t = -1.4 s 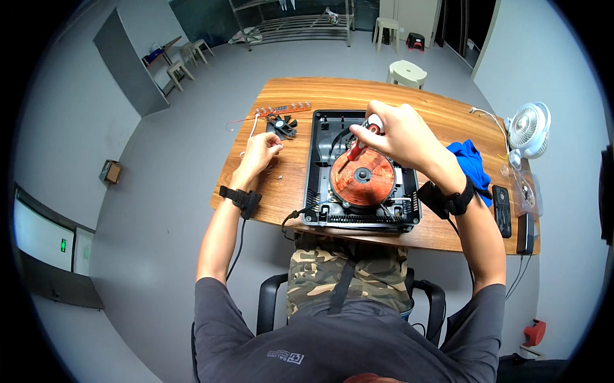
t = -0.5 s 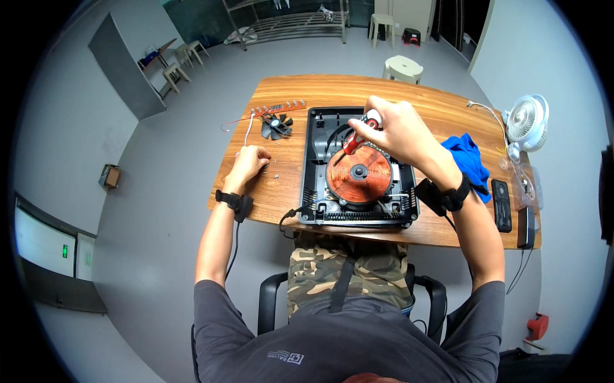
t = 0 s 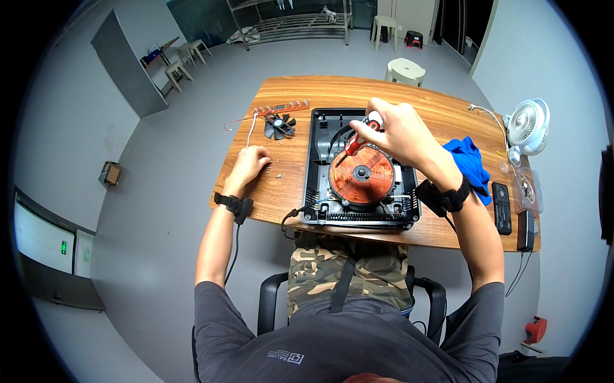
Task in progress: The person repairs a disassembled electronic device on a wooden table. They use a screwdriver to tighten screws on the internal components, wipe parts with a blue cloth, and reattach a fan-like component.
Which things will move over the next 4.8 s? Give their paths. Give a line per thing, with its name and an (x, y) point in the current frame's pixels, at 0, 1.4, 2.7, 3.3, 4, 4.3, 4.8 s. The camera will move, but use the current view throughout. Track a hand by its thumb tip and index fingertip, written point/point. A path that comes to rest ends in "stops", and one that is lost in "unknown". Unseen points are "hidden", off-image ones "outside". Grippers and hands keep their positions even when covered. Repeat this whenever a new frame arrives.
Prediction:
red and white handled screwdriver: (359, 139) (374, 128) (422, 123) (415, 130) (405, 132) (399, 130) (397, 134)
left hand: (268, 161)/(268, 158) (334, 155)/(335, 149) (374, 194)/(382, 159) (369, 201)/(377, 163) (370, 202)/(378, 164) (370, 201)/(378, 164) (388, 151)/(385, 131)
right hand: (353, 125)/(378, 125) (373, 111)/(390, 113) (419, 109)/(436, 114) (407, 119)/(425, 118) (396, 122)/(415, 119) (390, 124)/(410, 118) (386, 112)/(408, 118)

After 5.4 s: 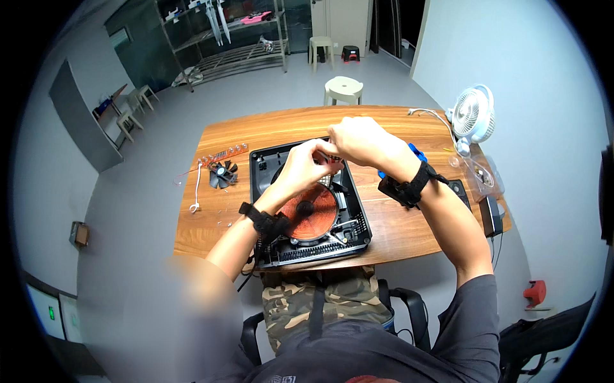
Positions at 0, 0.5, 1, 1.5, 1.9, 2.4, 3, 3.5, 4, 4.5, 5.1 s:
left hand: (338, 164)/(335, 156) (341, 166)/(334, 156) (337, 168)/(336, 146) (338, 165)/(336, 143) (337, 163)/(337, 156) (338, 162)/(335, 147) (338, 162)/(335, 143) (338, 163)/(336, 141) (337, 164)/(334, 148) (340, 165)/(338, 144) (341, 164)/(341, 142)

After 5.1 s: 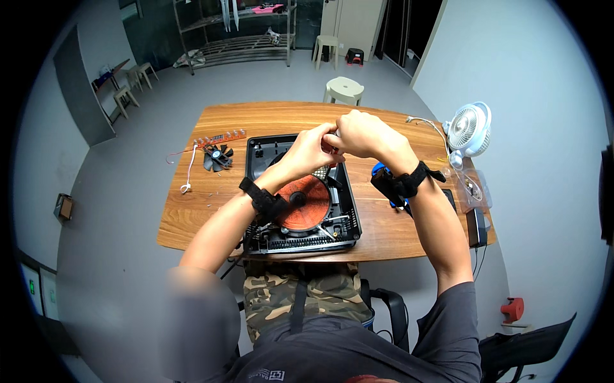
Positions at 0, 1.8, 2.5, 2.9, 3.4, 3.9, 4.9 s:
red and white handled screwdriver: (335, 149) (369, 182) stops
black cooling fan: (218, 157) (218, 157) (218, 157) (218, 157) (218, 157) (219, 158) (212, 132)
left hand: (340, 159)/(342, 138) (309, 180)/(312, 173) (242, 179)/(235, 171) (253, 194)/(247, 181) (243, 184)/(241, 180) (207, 154)/(217, 148) (202, 139)/(205, 126)
right hand: (327, 138)/(345, 143) (368, 191)/(382, 192) (358, 173)/(374, 180) (350, 184)/(361, 189) (348, 187)/(358, 192) (343, 187)/(351, 194) (342, 186)/(350, 193)

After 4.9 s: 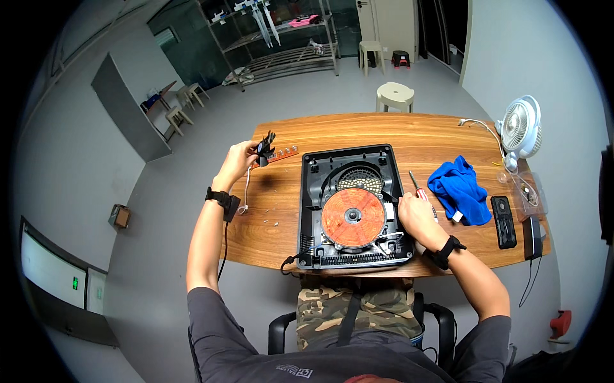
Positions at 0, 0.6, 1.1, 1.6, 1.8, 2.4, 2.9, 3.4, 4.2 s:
black cooling fan: (265, 149) (232, 116) (226, 106) (350, 134) (387, 159) (403, 170) (393, 170) (382, 170) (376, 182)
blue cloth: (460, 191) (460, 191) (460, 191) (461, 187) (458, 186) (433, 158) (401, 149) (411, 155) (416, 187)
left hand: (256, 156)/(258, 144) (238, 128)/(237, 121) (232, 118)/(230, 109) (341, 145)/(345, 157) (381, 168)/(381, 182) (411, 165)/(414, 176) (394, 174)/(398, 181) (378, 187)/(383, 190) (367, 198)/(369, 193)
right hand: (397, 199)/(406, 205) (399, 198)/(405, 205) (398, 198)/(405, 204) (437, 187)/(446, 171) (451, 197)/(454, 176) (427, 172)/(441, 138) (396, 172)/(392, 141) (421, 155)/(416, 125) (400, 174)/(392, 159)

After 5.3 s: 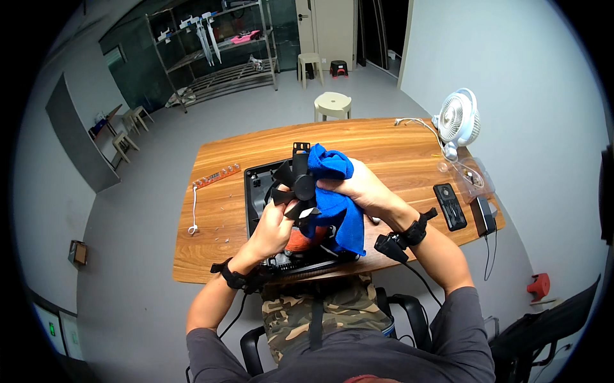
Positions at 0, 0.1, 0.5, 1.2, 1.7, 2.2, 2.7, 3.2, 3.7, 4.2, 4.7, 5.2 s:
black cooling fan: (302, 186) (303, 186) (300, 181) (291, 168) (287, 189) (276, 177) (284, 184) (278, 174) (284, 188) (310, 201) (282, 179) (288, 169)
blue cloth: (335, 196) (335, 197) (333, 195) (320, 195) (323, 187) (331, 180) (321, 192) (331, 177) (335, 181) (320, 166) (338, 164) (326, 196)
left hand: (296, 203)/(304, 195) (296, 205)/(304, 198) (294, 200)/(301, 196) (294, 186)/(293, 172) (294, 195)/(294, 183) (268, 173)/(271, 179) (292, 190)/(289, 185) (276, 173)/(277, 173) (281, 186)/(281, 180) (306, 204)/(305, 195) (277, 180)/(278, 172) (281, 166)/(282, 153)
right hand: (318, 184)/(314, 169) (318, 183)/(313, 168) (319, 175)/(315, 162) (306, 174)/(300, 163) (313, 189)/(305, 173) (325, 162)/(318, 150) (306, 186)/(302, 159) (322, 161)/(318, 141) (327, 166)/(321, 150) (332, 155)/(311, 146) (353, 133)/(337, 127) (322, 158)/(300, 157)

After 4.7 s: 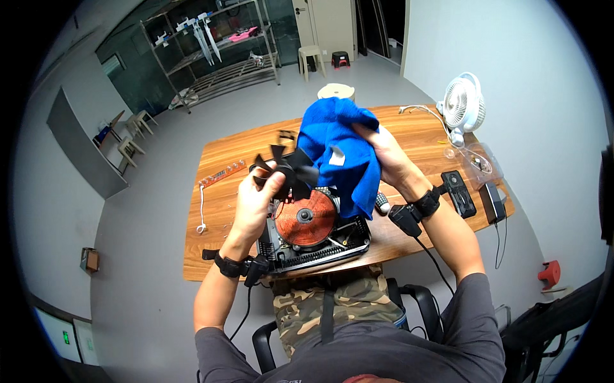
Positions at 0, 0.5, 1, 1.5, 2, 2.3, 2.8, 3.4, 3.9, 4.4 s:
black cooling fan: (286, 172) (290, 161) (268, 148) (254, 156) (287, 165) (297, 164) (307, 161) (293, 153) (302, 167) (305, 180)
blue cloth: (341, 153) (329, 187) (324, 194) (400, 148) (404, 172) (413, 174) stops
left hand: (280, 173)/(281, 165) (282, 159)/(283, 146) (260, 148)/(260, 135) (251, 151)/(246, 143) (287, 176)/(279, 161) (291, 173)/(296, 158) (294, 170)/(303, 157) (274, 154)/(276, 145) (285, 169)/(285, 164) (288, 183)/(287, 181)
right hand: (355, 121)/(338, 116) (324, 148)/(303, 148) (323, 170)/(306, 154) (390, 133)/(387, 120) (395, 182)/(395, 158) (357, 162)/(358, 141) (316, 169)/(311, 156) (319, 155)/(311, 139) (323, 169)/(317, 156) (325, 182)/(321, 170)

